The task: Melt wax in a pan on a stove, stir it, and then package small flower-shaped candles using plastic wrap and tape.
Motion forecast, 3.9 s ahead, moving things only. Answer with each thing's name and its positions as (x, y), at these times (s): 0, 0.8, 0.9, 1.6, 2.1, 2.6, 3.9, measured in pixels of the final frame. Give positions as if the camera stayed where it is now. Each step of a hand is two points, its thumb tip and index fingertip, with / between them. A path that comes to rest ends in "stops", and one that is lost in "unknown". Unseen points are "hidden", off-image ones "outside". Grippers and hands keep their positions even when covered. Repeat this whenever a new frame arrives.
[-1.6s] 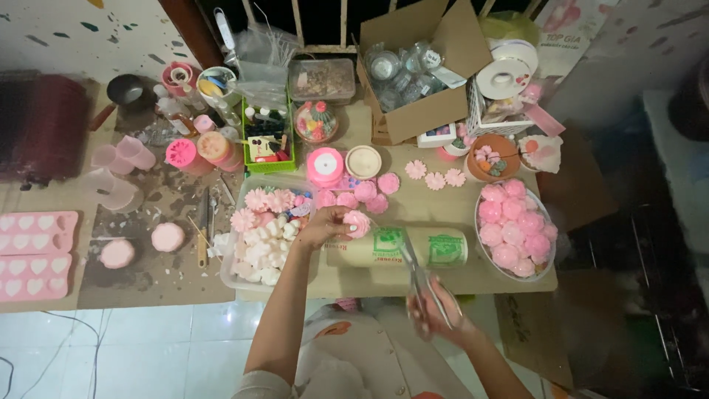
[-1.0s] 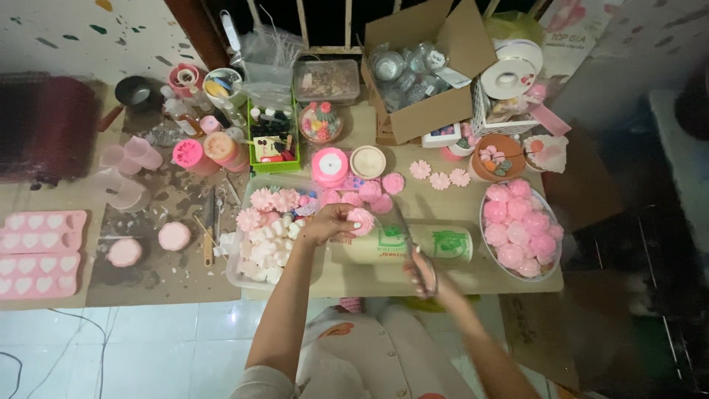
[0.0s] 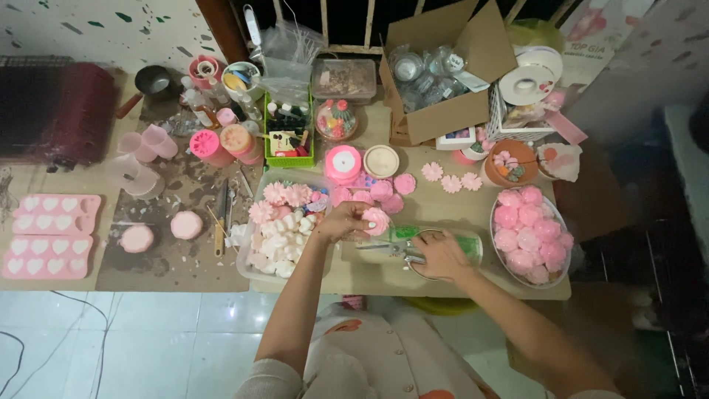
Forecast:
pink flower candle in clear plastic wrap: (376, 222) (392, 202) (406, 203) (496, 205) (496, 201) (520, 215) (543, 212)
metal scissors: (399, 249) (500, 281) (505, 286) (557, 270) stops
left hand: (372, 226)/(378, 211) (379, 198)/(382, 199) (390, 199)/(393, 201) (476, 199)/(480, 193) (477, 191)/(481, 186) (513, 202)/(518, 199) (527, 201)/(520, 197)
right hand: (413, 266)/(415, 240) (469, 291)/(483, 289) (482, 296)/(499, 293) (509, 248)/(509, 247) (531, 222)/(535, 219) (521, 210)/(521, 195) (604, 213)/(591, 204)

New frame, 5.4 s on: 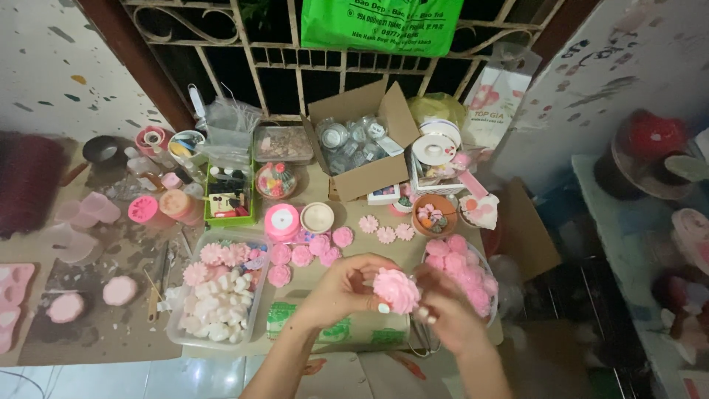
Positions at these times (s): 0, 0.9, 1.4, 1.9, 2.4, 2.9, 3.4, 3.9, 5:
pink flower candle in clear plastic wrap: (395, 290) (397, 298) (397, 278) (395, 274) (401, 251) (379, 259) (374, 252) (378, 261) (362, 265)
left hand: (386, 311)/(397, 272) (389, 316)/(393, 281) (395, 299)/(395, 264) (393, 296)/(395, 262) (400, 270)/(388, 222) (341, 236)/(372, 242) (339, 234)/(370, 245) (343, 234)/(368, 252) (339, 226)/(352, 251)
right hand: (416, 305)/(411, 286) (424, 290)/(428, 285) (402, 270)/(396, 260) (407, 267)/(399, 263) (422, 258)/(415, 248) (392, 284)/(408, 259) (382, 260)/(394, 254) (411, 250)/(416, 250) (394, 283)/(402, 270)

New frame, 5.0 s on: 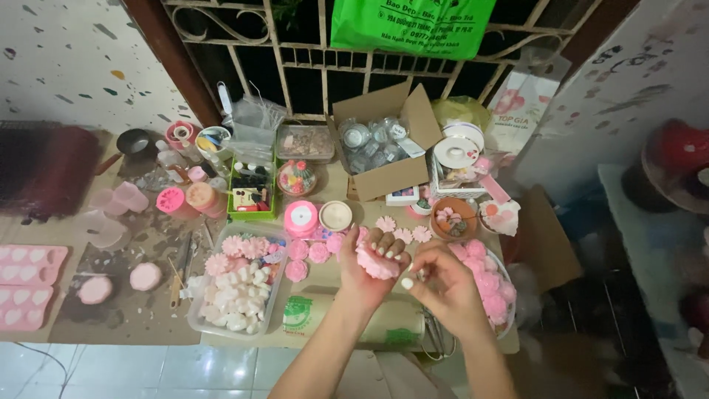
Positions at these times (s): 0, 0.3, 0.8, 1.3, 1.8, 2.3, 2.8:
pink flower candle in clear plastic wrap: (377, 263) (380, 268) (383, 272) (383, 275) (383, 279) (391, 284) (396, 284)
left hand: (355, 223)/(367, 249) (359, 218)/(371, 256) (364, 217)/(377, 261) (367, 217)/(377, 262) (373, 219)/(383, 267) (376, 222)/(387, 271) (395, 241)/(413, 261)
right hand: (408, 282)/(416, 269) (401, 293)/(407, 274) (404, 293)/(409, 287) (402, 313)/(407, 286) (402, 304)/(409, 296) (419, 272)/(423, 266) (405, 273)/(418, 265)

